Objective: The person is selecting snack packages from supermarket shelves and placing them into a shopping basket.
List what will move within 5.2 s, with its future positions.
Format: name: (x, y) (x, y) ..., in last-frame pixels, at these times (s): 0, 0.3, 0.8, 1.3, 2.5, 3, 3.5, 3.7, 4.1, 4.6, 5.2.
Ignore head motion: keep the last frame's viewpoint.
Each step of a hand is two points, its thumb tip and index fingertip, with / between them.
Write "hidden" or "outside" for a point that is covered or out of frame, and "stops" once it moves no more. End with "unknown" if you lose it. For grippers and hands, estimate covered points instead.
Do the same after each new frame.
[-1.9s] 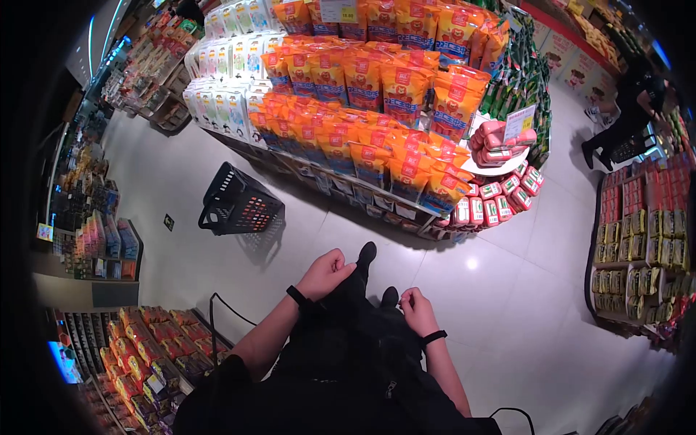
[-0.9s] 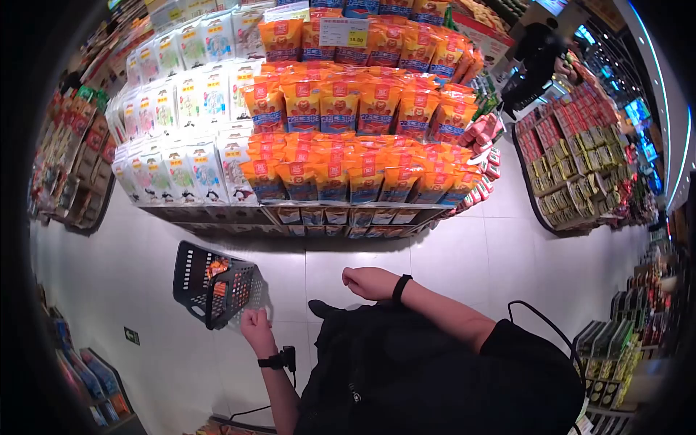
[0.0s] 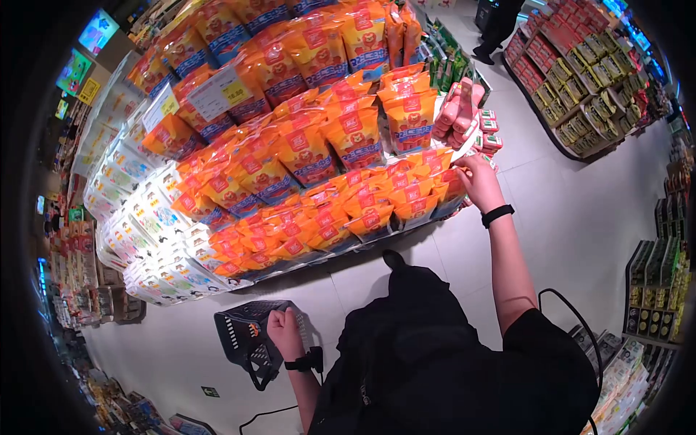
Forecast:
orange sausage bag: (201, 212) (201, 212) (201, 212) (201, 212) (203, 205) (189, 205) (178, 258) (181, 255) (188, 221) (195, 210) (197, 207)
left hand: (288, 308)/(284, 324) (324, 263)/(318, 279) (345, 233)/(333, 250) (335, 256)/(327, 274) (176, 209)/(174, 203) (161, 212)/(166, 211) (140, 244)/(144, 244) (146, 248)/(152, 247) (159, 225)/(166, 221) (167, 212)/(174, 211) (185, 225)/(186, 220)
right hand: (459, 171)/(459, 167) (459, 169)/(459, 168) (461, 166)/(460, 164) (456, 159)/(453, 157) (225, 269)/(227, 264) (201, 243)/(202, 228) (160, 254)/(164, 247) (158, 250)/(165, 250) (170, 219)/(177, 219) (181, 206)/(188, 205) (210, 185)/(209, 176)

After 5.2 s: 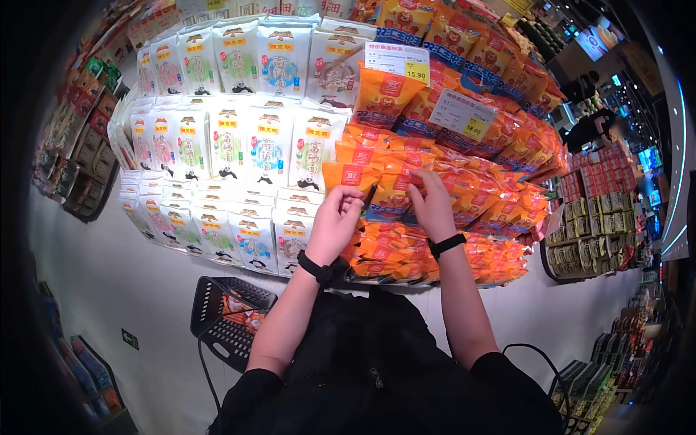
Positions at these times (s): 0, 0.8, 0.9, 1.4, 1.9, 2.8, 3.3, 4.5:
orange sausage bag: (394, 191) (380, 219) (360, 229) (327, 267) (330, 270) (398, 277) (449, 296) (417, 283)
left hand: (359, 202)/(359, 196) (412, 218)/(402, 199) (410, 244)/(394, 223) (348, 277)/(331, 257) (333, 273)/(325, 252) (439, 289)/(424, 270) (489, 310)/(476, 287) (408, 299)/(413, 256)
right hand: (414, 184)/(414, 174) (492, 225)/(492, 221) (505, 230)/(496, 238) (430, 230)/(430, 250) (419, 249)/(416, 265) (485, 262)/(461, 263) (500, 281)/(484, 282) (414, 273)/(405, 261)

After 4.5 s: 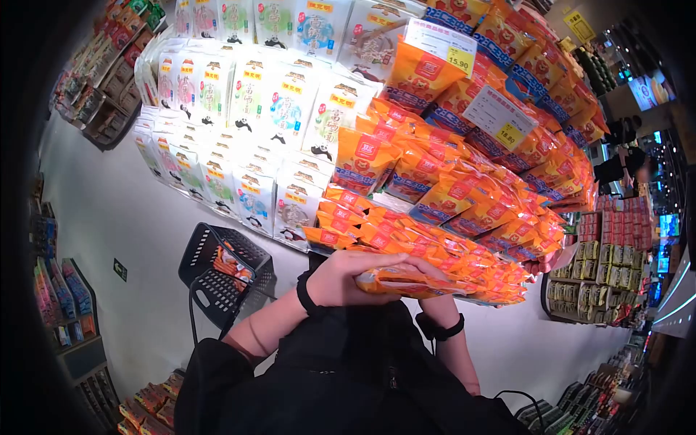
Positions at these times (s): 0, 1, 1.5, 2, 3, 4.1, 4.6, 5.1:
orange sausage bag: (408, 283) (408, 186) stops
orange sausage bag: (447, 199) hidden hidden (446, 201) (480, 296) (451, 202) stops
left hand: (390, 299)/(406, 255) (329, 224)/(332, 189) (328, 226)/(335, 213) (368, 242)/(342, 249) (432, 282)/(419, 294) (339, 230)/(314, 237) (330, 221)/(307, 225) (354, 241)/(338, 243)
right hand: (406, 271)/(400, 256) (423, 177)/(420, 181) (459, 186)/(464, 179) (469, 195)/(472, 192) (504, 297)/(508, 295) (469, 195)/(468, 194) (460, 197)/(467, 189) (472, 223)/(476, 217)

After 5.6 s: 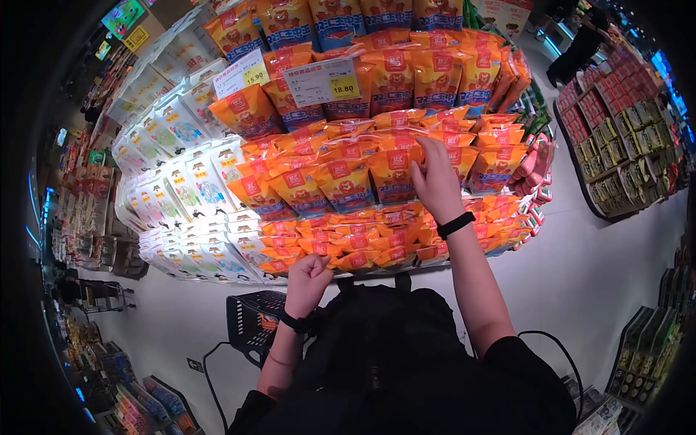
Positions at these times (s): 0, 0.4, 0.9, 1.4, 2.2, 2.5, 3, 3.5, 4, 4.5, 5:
orange sausage bag: (396, 174) (394, 186) (396, 195) (401, 195) (418, 184) (411, 181) (397, 180) stops
left hand: (328, 270)/(313, 276) (347, 288)/(333, 299) (343, 302)/(333, 314) (333, 279)/(317, 290) (290, 260)/(273, 264) (279, 259)/(263, 265) (304, 266)/(287, 273) (371, 275)/(353, 279) (409, 282)/(385, 284) (399, 259)/(375, 261) (390, 256)/(365, 259)
right hand: (416, 164)/(421, 142) (412, 187)/(417, 176) (410, 204)/(407, 184) (401, 215)/(407, 196) (410, 196)/(414, 183) (404, 191)/(413, 181) (416, 187)/(422, 179) (389, 256)/(384, 244) (413, 270)/(411, 286) (417, 255)/(400, 254) (408, 245)/(396, 252)

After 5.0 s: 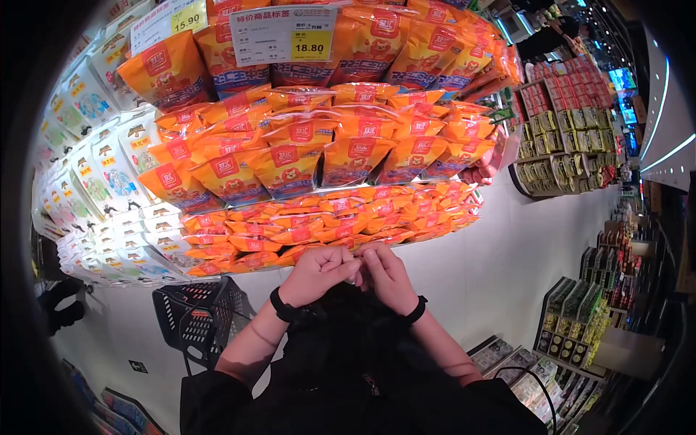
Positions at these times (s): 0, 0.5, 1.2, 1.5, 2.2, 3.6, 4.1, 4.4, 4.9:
orange sausage bag: (411, 158) (411, 158) (411, 158) (411, 158) (411, 158) (411, 158) (411, 158) (411, 158) (421, 168)
left hand: (354, 266)/(325, 270) (418, 254)/(399, 259) (473, 216)/(475, 215) (466, 209)/(466, 213) (334, 239)/(347, 245) (364, 251)/(370, 252) (429, 241)/(429, 242) (425, 242)/(426, 242) (358, 252)/(364, 252)
right hand: (373, 250)/(355, 256) (431, 223)/(418, 238) (469, 211)/(461, 225) (467, 204)/(457, 222) (390, 221)/(382, 239) (401, 230)/(379, 216) (449, 218)/(428, 210) (459, 178)/(456, 164) (452, 158)/(452, 157)

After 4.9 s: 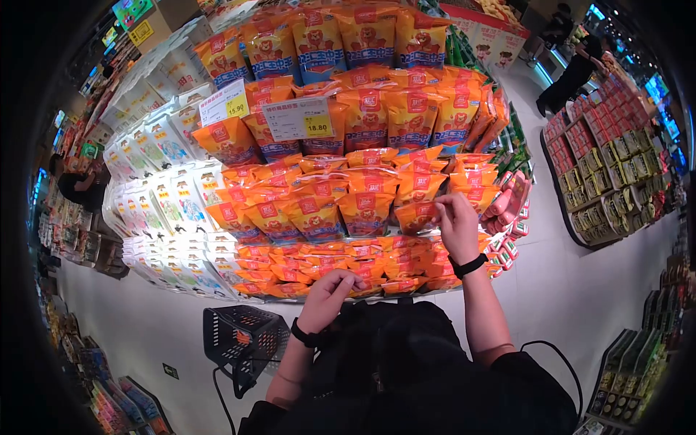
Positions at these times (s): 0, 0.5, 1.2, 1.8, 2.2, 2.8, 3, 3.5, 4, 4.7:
orange sausage bag: (420, 216) (416, 278) (463, 297) (435, 220) (414, 212) stops
orange sausage bag: (474, 202) (474, 202) (474, 202) (474, 202) (474, 202) (465, 206) (463, 209) (491, 244) (491, 262) (476, 218)
left hand: (350, 278)/(358, 281) (420, 269)/(427, 263) (479, 289)/(475, 289) (414, 277)/(412, 259) (371, 283)/(375, 274) (373, 273)/(379, 268) (387, 277)/(394, 270) (494, 266)/(484, 225) (518, 273)/(504, 257) (467, 271)/(452, 246)
right hand: (440, 204)/(440, 203) (452, 272)/(449, 270) (479, 306)/(480, 284) (452, 231)/(455, 211) (422, 222)/(428, 212) (476, 192)/(477, 183) (478, 203)/(480, 199) (536, 252)/(542, 246) (541, 263)/(537, 242) (493, 231)/(493, 215)

